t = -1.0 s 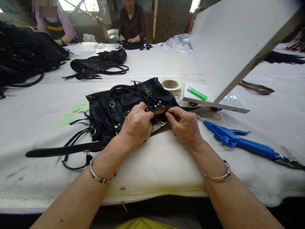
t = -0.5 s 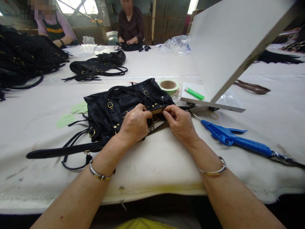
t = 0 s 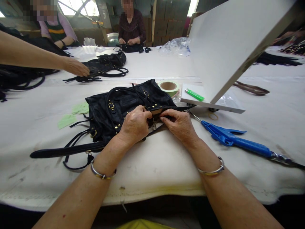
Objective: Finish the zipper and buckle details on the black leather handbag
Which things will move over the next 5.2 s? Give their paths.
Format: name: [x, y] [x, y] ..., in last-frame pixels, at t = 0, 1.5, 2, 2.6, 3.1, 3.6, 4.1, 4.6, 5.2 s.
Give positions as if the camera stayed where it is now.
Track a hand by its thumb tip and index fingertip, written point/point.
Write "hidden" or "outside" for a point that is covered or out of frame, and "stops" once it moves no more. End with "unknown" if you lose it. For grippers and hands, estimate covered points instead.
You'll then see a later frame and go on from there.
left hand: [146, 120]/[151, 118] [150, 121]/[151, 119] [151, 119]/[151, 123] [151, 118]/[154, 118] [150, 119]/[153, 119] [151, 120]/[152, 123] [159, 116]/[161, 117] [159, 111]/[159, 115] [152, 114]/[154, 116]
right hand: [162, 118]/[159, 117] [160, 119]/[157, 119] [160, 119]/[157, 119] [166, 113]/[163, 113] [173, 109]/[170, 112] [168, 111]/[166, 113] [170, 109]/[169, 111] [168, 113]/[166, 111] [169, 123]/[166, 121]

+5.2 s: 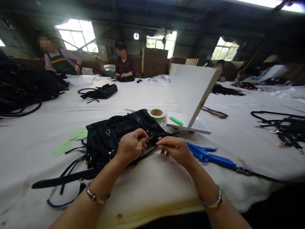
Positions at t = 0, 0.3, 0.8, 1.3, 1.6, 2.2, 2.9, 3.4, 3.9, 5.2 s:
left hand: [146, 139]/[147, 141] [145, 141]/[147, 143] [147, 141]/[149, 143] [147, 142]/[151, 143] [148, 142]/[150, 143] stops
right hand: [159, 146]/[157, 145] [150, 140]/[149, 138] [152, 140]/[152, 139] [152, 140]/[151, 139] [151, 141]/[151, 140] [152, 140]/[151, 141] stops

